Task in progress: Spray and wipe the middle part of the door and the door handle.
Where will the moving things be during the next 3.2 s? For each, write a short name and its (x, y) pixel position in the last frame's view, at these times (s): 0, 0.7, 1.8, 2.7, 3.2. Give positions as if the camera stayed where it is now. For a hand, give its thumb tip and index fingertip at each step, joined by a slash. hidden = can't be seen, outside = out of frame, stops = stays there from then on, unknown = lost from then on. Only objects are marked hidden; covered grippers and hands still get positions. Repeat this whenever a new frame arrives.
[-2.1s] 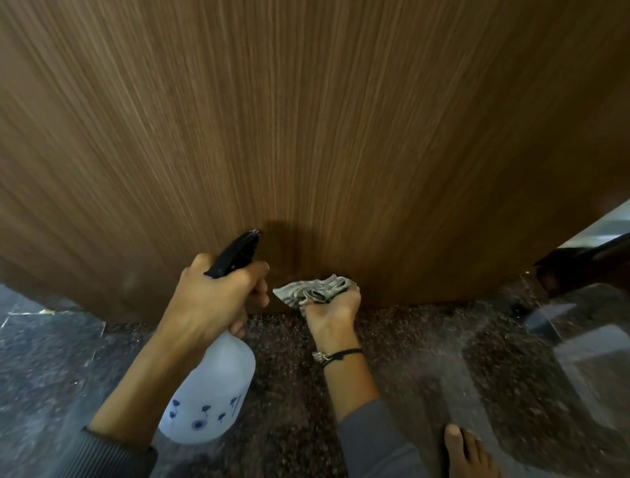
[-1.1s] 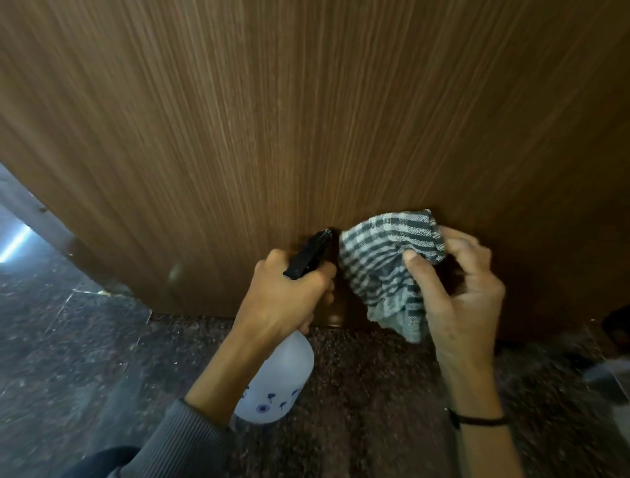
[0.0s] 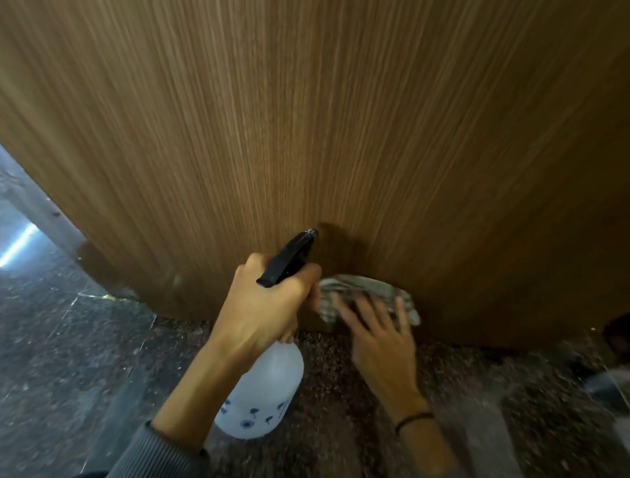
white spray bottle with black nozzle: (266, 363) (238, 358) (115, 377) (76, 380) (196, 361)
checkered cloth: (366, 297) (403, 243) (243, 284) (209, 297) (364, 325)
left hand: (320, 266)/(309, 299) (291, 256)/(290, 288) (138, 252)/(143, 285) (62, 256)/(74, 274) (237, 249)/(237, 278)
right hand: (360, 327)/(343, 290) (385, 257)/(404, 215) (227, 310)/(194, 292) (200, 318)/(161, 316) (379, 340)/(342, 337)

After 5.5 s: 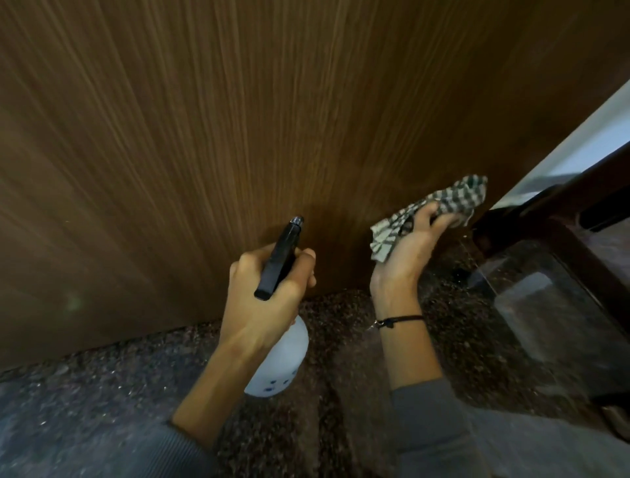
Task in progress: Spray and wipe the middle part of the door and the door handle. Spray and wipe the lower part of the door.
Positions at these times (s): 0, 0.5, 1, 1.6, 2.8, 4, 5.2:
white spray bottle with black nozzle: (281, 337) (282, 337) (284, 336) (302, 355) hidden hidden hidden
checkered cloth: hidden hidden (418, 262) (401, 268) hidden hidden hidden

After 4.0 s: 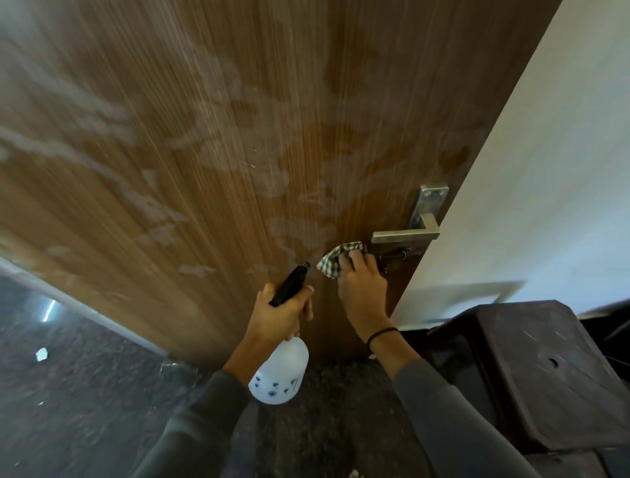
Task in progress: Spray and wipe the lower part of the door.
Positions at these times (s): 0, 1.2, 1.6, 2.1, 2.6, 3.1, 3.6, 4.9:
white spray bottle with black nozzle: (282, 353) (312, 316) (301, 332) (273, 337) (284, 337) (295, 340) (339, 327) (316, 303)
checkered cloth: (341, 258) (372, 272) (369, 276) (335, 265) (362, 278) (363, 273) (407, 301) (383, 268)
left hand: (309, 285)/(306, 312) (352, 268)/(343, 265) (335, 281)/(323, 272) (301, 282)/(295, 295) (305, 282)/(304, 299) (322, 284)/(320, 304) (382, 279)/(372, 288) (354, 266)/(349, 250)
right hand: (345, 291)/(344, 268) (384, 286)/(380, 255) (382, 283)/(377, 254) (337, 275)/(335, 259) (371, 297)/(358, 281) (369, 279)/(377, 255) (414, 308)/(422, 285) (377, 284)/(386, 252)

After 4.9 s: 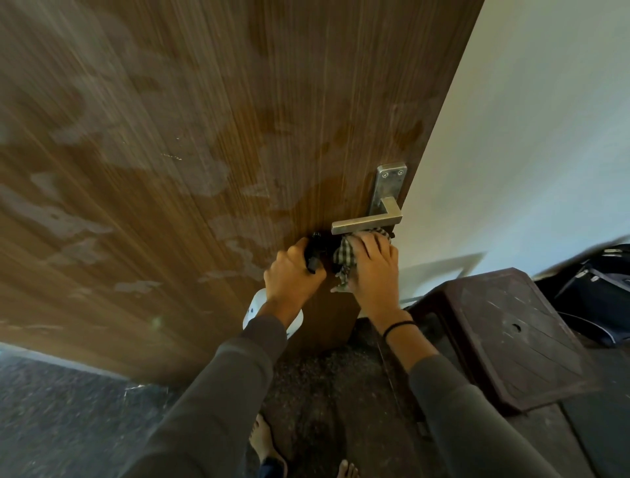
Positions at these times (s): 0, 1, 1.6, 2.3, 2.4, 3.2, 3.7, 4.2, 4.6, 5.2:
white spray bottle with black nozzle: (281, 306) (277, 301) (270, 314) (269, 325) (274, 335) (265, 349) (250, 338) (273, 324) (312, 310) (306, 299)
checkered cloth: (348, 258) (377, 255) (356, 276) (348, 292) (359, 290) (340, 239) (339, 238) (382, 235) (426, 242) (362, 192)
left hand: (317, 260)/(310, 243) (318, 259)/(309, 237) (297, 265)/(290, 246) (306, 262)/(294, 278) (312, 265)/(304, 285) (309, 267)/(301, 284) (294, 257)/(283, 271) (313, 242)/(310, 248) (360, 233)/(349, 236) (344, 223)/(329, 229)
right hand: (344, 275)/(349, 240) (387, 241)/(391, 235) (368, 264)/(369, 260) (361, 272)/(361, 264) (375, 270)/(374, 262) (345, 247)/(336, 218) (339, 240)/(340, 217) (404, 239)/(380, 205) (443, 244)/(446, 196) (369, 211)/(359, 188)

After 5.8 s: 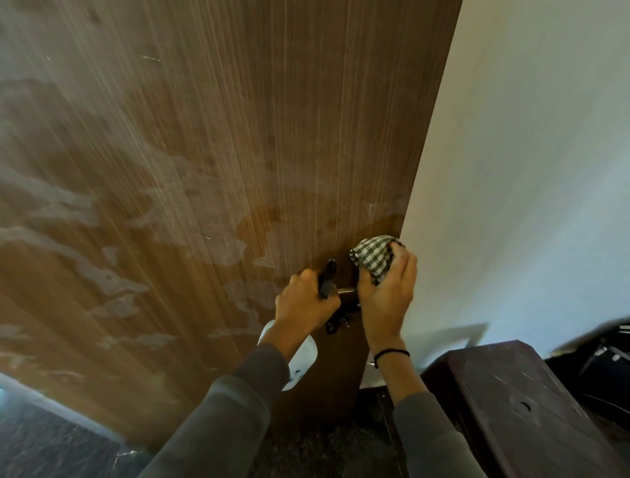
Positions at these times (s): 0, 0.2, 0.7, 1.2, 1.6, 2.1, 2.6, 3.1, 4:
checkered cloth: (374, 255) (377, 260) (360, 318) (356, 311) (397, 291) (362, 277) (358, 281) (387, 211) (371, 254)
right hand: (364, 264)/(390, 245) (364, 259)/(389, 255) (378, 282)/(355, 292) (377, 289)/(355, 281) (398, 274)/(396, 281) (340, 287)/(349, 279) (354, 290)/(349, 278) (382, 232)/(401, 196) (367, 263)/(385, 237)

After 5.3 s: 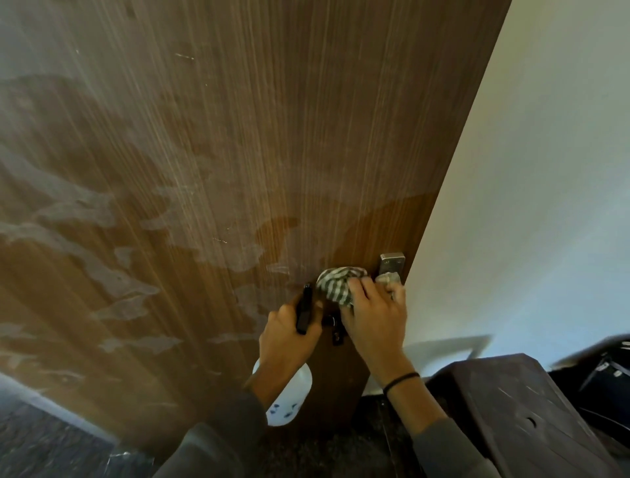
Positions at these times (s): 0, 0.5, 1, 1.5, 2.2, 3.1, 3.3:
white spray bottle with black nozzle: (289, 376) (286, 391) (253, 386) (261, 406) (304, 405) (326, 358) (333, 354)
checkered cloth: (345, 284) (338, 291) (324, 309) (358, 328) (410, 289) (412, 280) (413, 283)
left hand: (319, 308)/(315, 318) (312, 317)/(305, 335) (272, 317)/(262, 341) (283, 332)/(272, 358) (331, 329)/(326, 346) (350, 299)/(351, 308) (358, 295)/(358, 305)
right hand: (344, 293)/(353, 279) (334, 277)/(348, 301) (303, 347)/(299, 325) (371, 345)/(372, 318) (422, 294)/(425, 265) (406, 275)/(398, 276) (411, 265)/(396, 276)

